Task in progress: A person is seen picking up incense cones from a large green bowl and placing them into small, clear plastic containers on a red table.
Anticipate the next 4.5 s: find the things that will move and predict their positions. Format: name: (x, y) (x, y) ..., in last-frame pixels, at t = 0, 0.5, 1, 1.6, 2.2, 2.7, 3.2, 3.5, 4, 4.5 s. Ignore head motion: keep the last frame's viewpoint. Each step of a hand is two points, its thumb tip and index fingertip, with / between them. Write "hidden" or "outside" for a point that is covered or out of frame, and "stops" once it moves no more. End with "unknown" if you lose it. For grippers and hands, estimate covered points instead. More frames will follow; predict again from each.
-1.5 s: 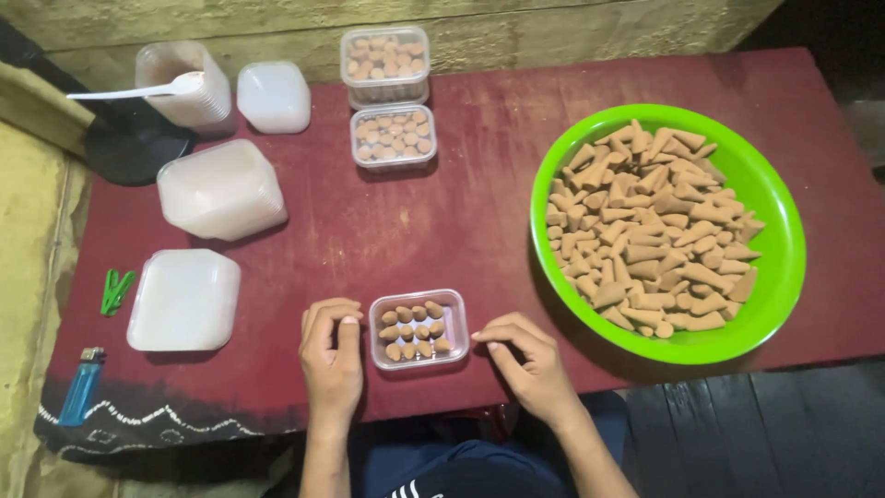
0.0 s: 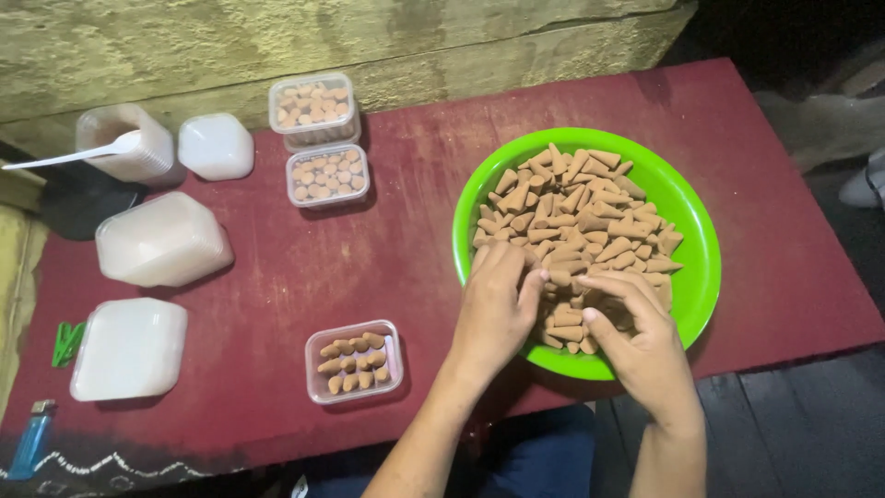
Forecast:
tan incense cone: (560, 278) (387, 386) (321, 426) (353, 420) (367, 406) (367, 394) (383, 368) (347, 395) (305, 375) (299, 353)
left hand: (540, 272)/(531, 279) (363, 383)/(366, 393) (291, 424)/(313, 432) (329, 415)/(339, 427) (332, 408)/(348, 413) (338, 411)/(343, 415) (286, 395)/(303, 391) (329, 411)/(331, 396) (292, 385)/(286, 374) (295, 369)/(293, 356)
right hand: (588, 313)/(580, 282) (406, 388)/(397, 377) (337, 437)/(323, 418) (367, 434)/(353, 410) (375, 418)/(368, 381) (381, 401)/(371, 363) (402, 377)/(392, 357) (365, 399)/(363, 362) (422, 334)/(415, 325) (417, 335)/(408, 329)

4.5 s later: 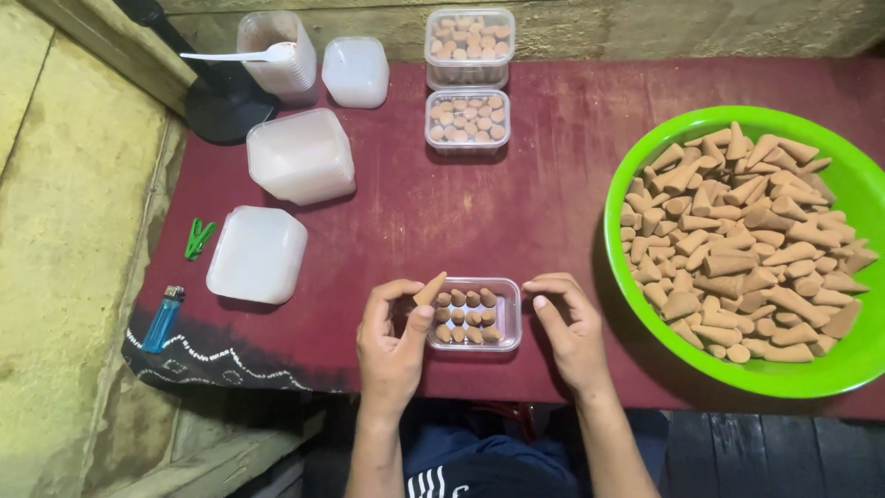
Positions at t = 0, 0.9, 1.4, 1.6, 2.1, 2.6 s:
tan incense cone: (430, 289) (503, 299) stops
left hand: (427, 305)/(420, 291) (498, 300)/(502, 291) (501, 309)/(506, 301) (503, 308)/(501, 306) (485, 294)/(492, 283) (388, 275)/(400, 271)
right hand: (538, 298)/(527, 291) (537, 295)/(523, 287) (535, 294)/(521, 288) (535, 293)/(521, 287) (535, 292)/(522, 286) (518, 302)/(514, 289)

